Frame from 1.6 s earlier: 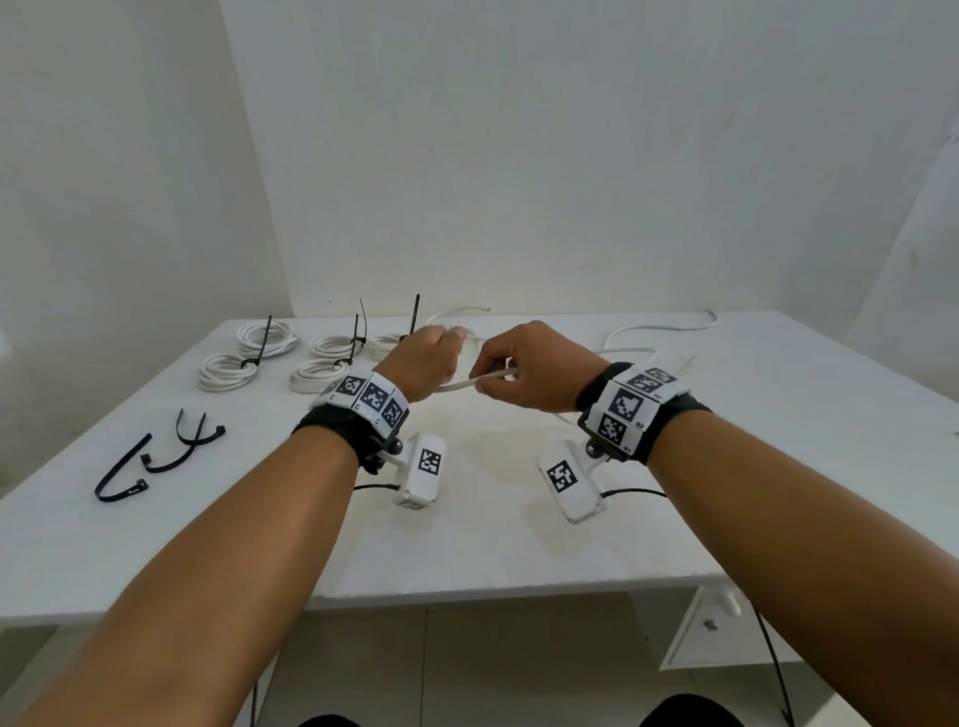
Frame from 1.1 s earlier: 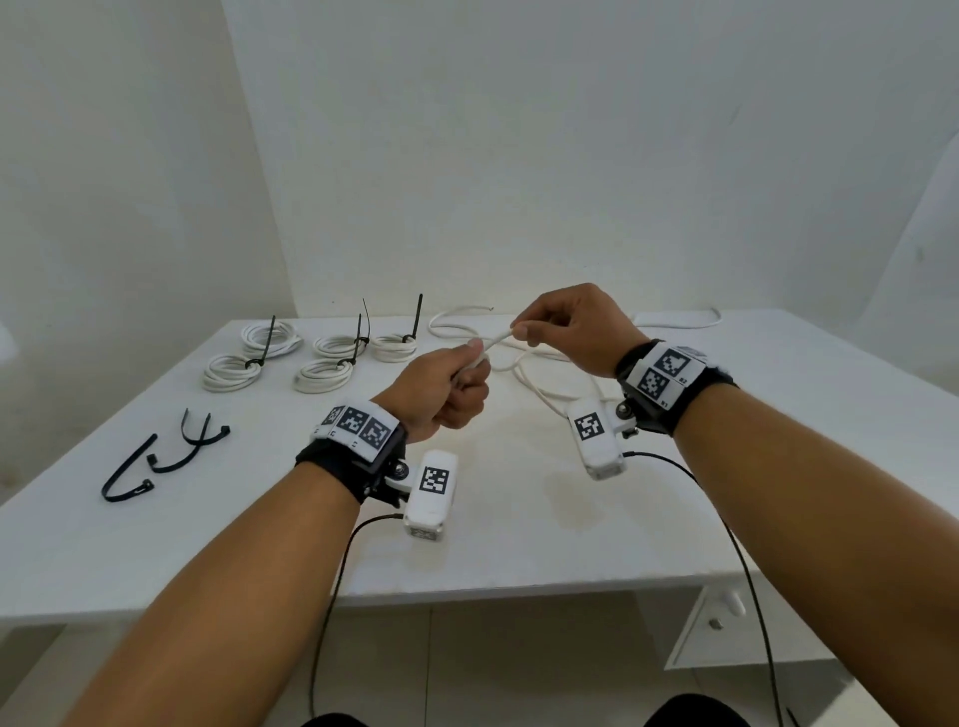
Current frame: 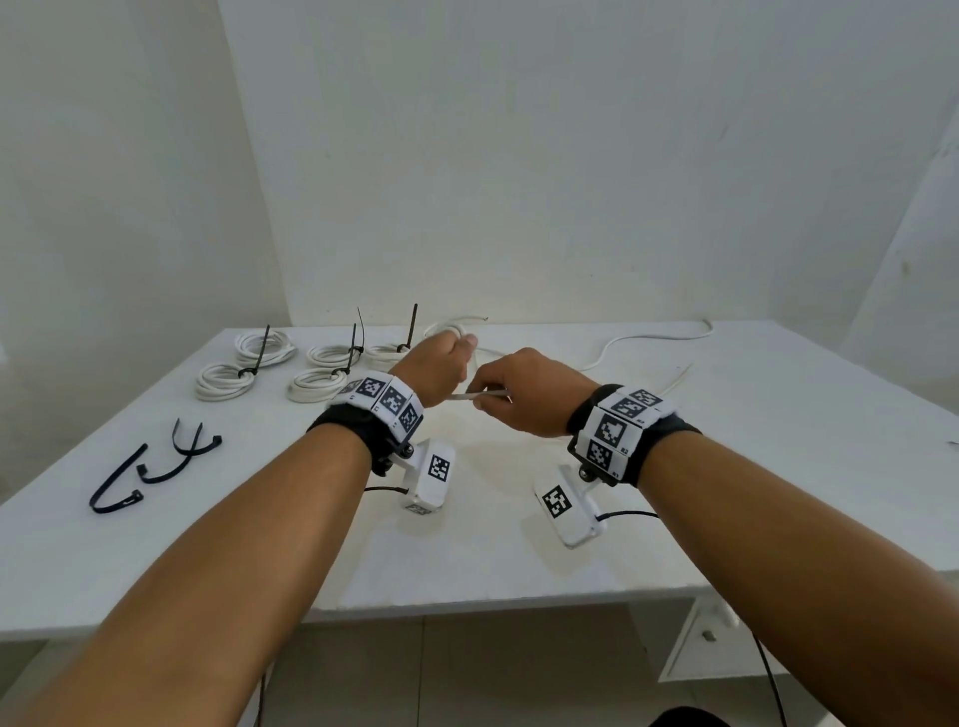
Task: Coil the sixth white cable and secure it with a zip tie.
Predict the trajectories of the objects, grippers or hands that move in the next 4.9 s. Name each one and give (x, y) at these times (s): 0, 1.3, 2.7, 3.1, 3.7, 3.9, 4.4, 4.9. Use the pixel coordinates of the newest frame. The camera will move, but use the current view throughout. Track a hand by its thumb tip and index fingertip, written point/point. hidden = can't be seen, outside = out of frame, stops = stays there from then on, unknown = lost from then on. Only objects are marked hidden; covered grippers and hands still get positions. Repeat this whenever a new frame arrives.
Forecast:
white cable: (462, 396) (438, 367) (476, 375) (434, 381) (263, 398) (163, 430) (96, 455) (267, 402)
black zip tie: (187, 450) (187, 450) (187, 450) (187, 450) (187, 441) (186, 438) (186, 432) (346, 385)
left hand: (471, 339)/(466, 365) (387, 272)/(405, 311) (477, 340)/(448, 376) (415, 303)/(424, 353) (251, 344)/(219, 367) (140, 388)/(112, 407) (66, 421)/(38, 448) (251, 366)/(233, 378)
right hand: (478, 393)/(473, 398) (458, 380)/(452, 398) (470, 330)/(452, 341) (439, 326)/(439, 360) (268, 391)/(300, 419) (214, 434)/(239, 441) (200, 447)/(212, 445) (384, 381)/(386, 394)

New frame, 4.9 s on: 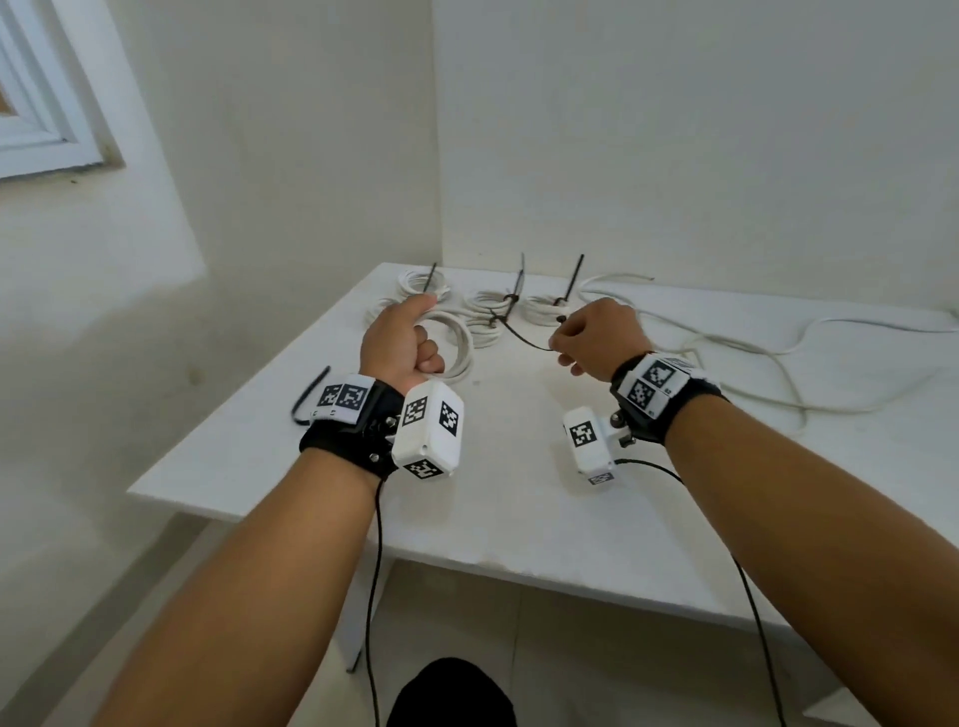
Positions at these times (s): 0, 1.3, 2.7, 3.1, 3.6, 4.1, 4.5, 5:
white cable: (450, 345) (669, 391) (651, 391) (653, 387) (650, 387) (648, 366) (648, 359) (661, 370)
black zip tie: (523, 337) (662, 376) (679, 342) (680, 339) (671, 356) (687, 347) stops
left hand: (437, 305)/(422, 316) (665, 348)/(658, 356) (663, 345)/(657, 351) (659, 341)/(654, 346) (655, 342)/(655, 346) (671, 327)/(668, 330) (668, 328)/(670, 335) (682, 332)/(677, 341)
right hand: (558, 338)/(559, 353) (673, 333)/(694, 343) (678, 321)/(681, 325) (689, 309)/(679, 320) (672, 333)/(672, 356) (673, 330)/(674, 357) (674, 324)/(663, 347) (686, 317)/(674, 349)

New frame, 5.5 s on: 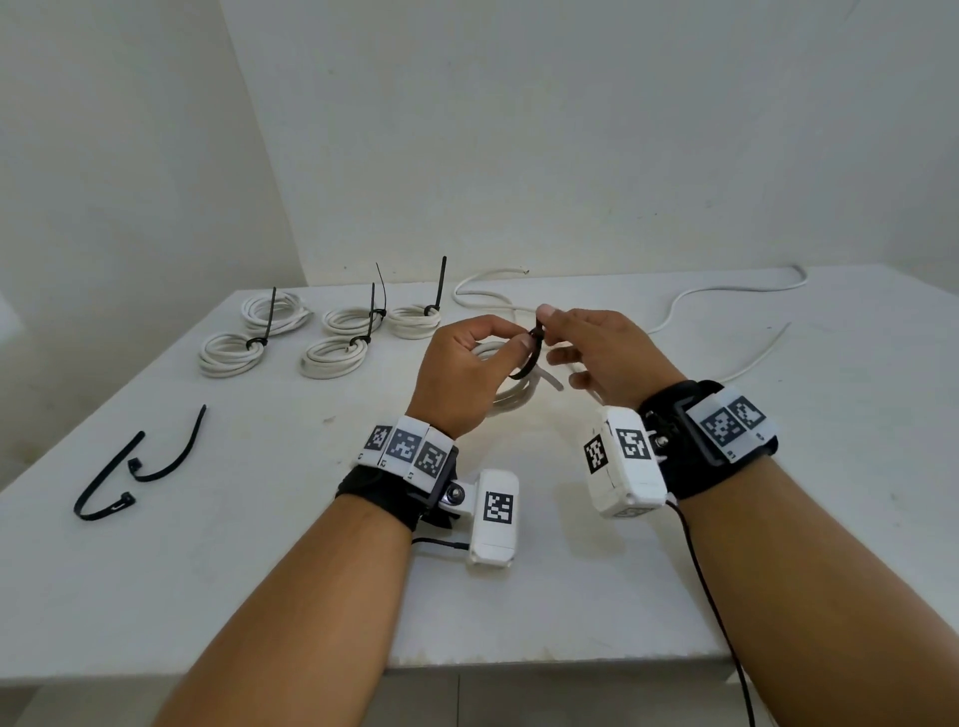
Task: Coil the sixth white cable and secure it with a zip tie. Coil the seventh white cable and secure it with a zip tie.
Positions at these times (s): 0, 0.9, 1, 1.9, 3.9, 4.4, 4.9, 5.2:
white cable: (515, 381) (537, 406) (528, 399) (423, 331) hidden (416, 349) stops
white cable: (653, 330) (653, 330) (653, 330) (653, 330) (653, 330) (666, 256) (653, 308) (716, 315)
black zip tie: (532, 351) (555, 330) (538, 325) (424, 292) hidden (470, 317) stops
left hand: (521, 336)/(526, 346) (549, 362)/(552, 367) (539, 354)/(539, 357) (407, 326)/(413, 322) (496, 300)/(494, 299) (522, 198)/(514, 206) (502, 247)/(497, 256) (503, 258)/(492, 275)
right hand: (539, 305)/(536, 340) (563, 289)/(545, 326) (543, 302)/(528, 339) (460, 442)/(508, 388) (493, 452)/(535, 370) (494, 453)/(538, 369) (488, 383)/(495, 377) (509, 265)/(507, 241)

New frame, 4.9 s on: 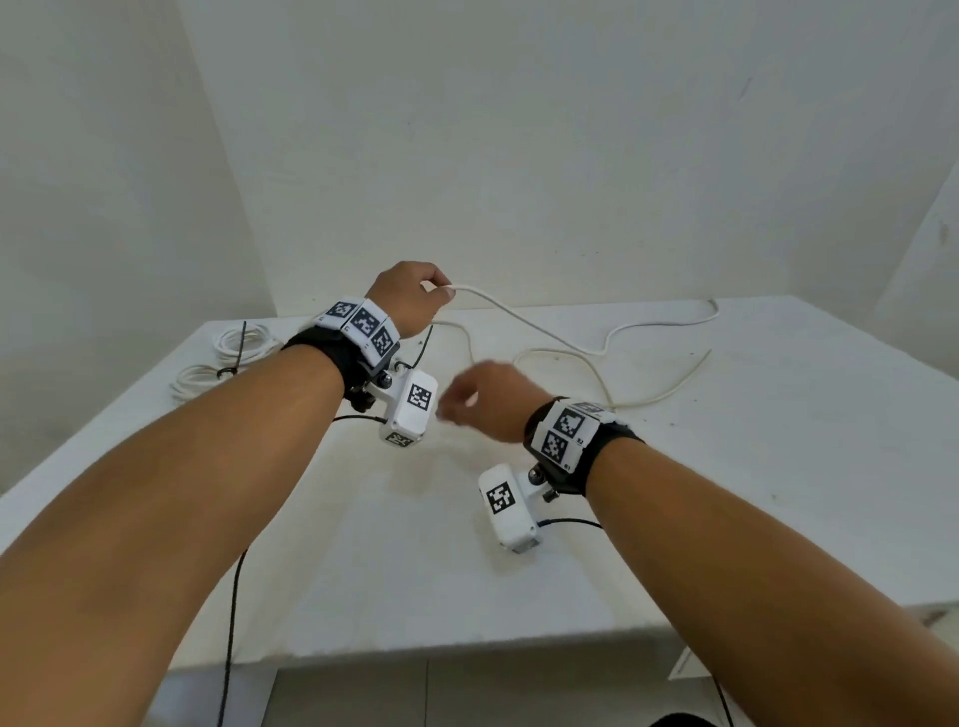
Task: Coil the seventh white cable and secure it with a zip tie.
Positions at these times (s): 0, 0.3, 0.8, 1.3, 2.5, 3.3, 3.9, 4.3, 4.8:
white cable: (569, 343) (609, 352) (465, 311) (481, 332) (473, 392) (550, 370) (462, 405) (463, 403) (416, 337)
left hand: (451, 288)/(447, 295) (449, 300)/(440, 313) (440, 353)/(434, 381) (432, 296)/(465, 329) (465, 359)/(453, 407) (432, 303)/(432, 338) (454, 368)/(444, 404) (457, 368)/(421, 401) (416, 281)/(426, 333)
right hand: (438, 407)/(445, 402) (452, 307)/(451, 286) (514, 291)/(507, 297) (510, 331)/(505, 344) (454, 401)/(471, 393) (445, 386)/(440, 407) (451, 410)/(456, 411) (465, 356)/(482, 358) (445, 377)/(456, 418)

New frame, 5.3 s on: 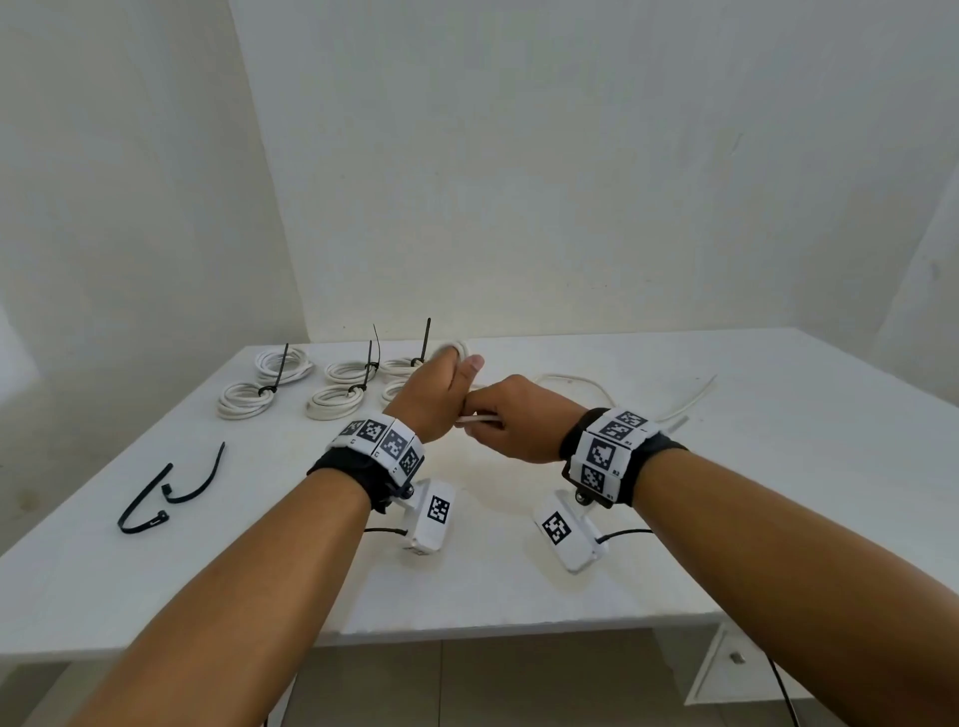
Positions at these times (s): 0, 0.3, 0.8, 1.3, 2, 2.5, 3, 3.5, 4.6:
white cable: (468, 418) (494, 398) (491, 382) (483, 342) (451, 350) (496, 402) (481, 369) (484, 371) (115, 449)
black zip tie: (205, 484) (205, 484) (205, 484) (205, 484) (205, 484) (205, 484) (205, 484) (205, 484) (174, 493)
left hand: (475, 355)/(462, 382) (481, 381)/(468, 425) (478, 353)/(447, 383) (450, 295)/(477, 342) (468, 345)/(459, 367) (505, 378)/(470, 397) (466, 305)/(468, 367) (463, 326)/(487, 334) (87, 416)/(72, 445)
right hand: (469, 421)/(462, 428) (482, 409)/(498, 398) (505, 342)/(504, 348) (499, 355)/(502, 398) (471, 406)/(463, 409) (489, 354)/(498, 356) (506, 333)/(482, 321) (503, 328)/(481, 332) (214, 471)/(213, 461)

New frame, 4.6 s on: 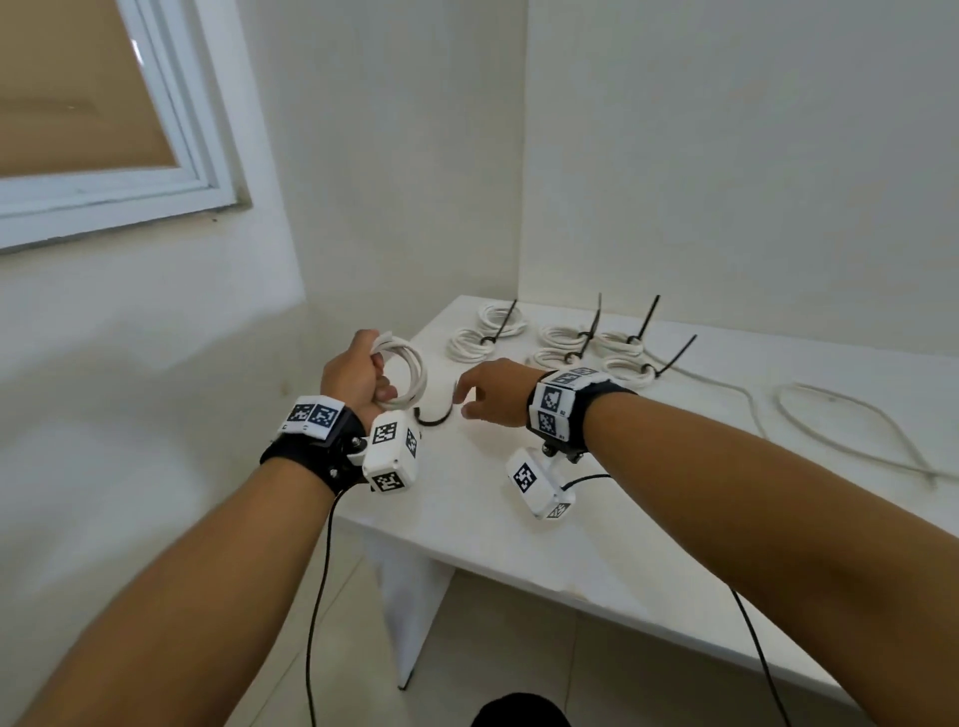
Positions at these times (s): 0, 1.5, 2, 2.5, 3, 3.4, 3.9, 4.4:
white cable: (399, 370) (733, 451) (735, 460) (711, 434) (710, 425) (710, 434) (728, 451) (710, 439)
black zip tie: (439, 420) (736, 442) (760, 447) (720, 409) (713, 401) (750, 396) (765, 406) (761, 403)
left hand: (382, 337)/(374, 360) (739, 385)/(729, 433) (741, 415)/(724, 416) (702, 393)/(700, 403) (687, 388)/(692, 398) (700, 388)/(702, 400) (744, 391)/(751, 403) (710, 388)/(708, 398)
right hand: (461, 408)/(457, 398) (762, 426)/(740, 431) (772, 410)/(758, 403) (743, 394)/(749, 370) (710, 438)/(711, 425) (762, 373)/(767, 381) (763, 372)/(769, 382) (774, 356)/(769, 362)

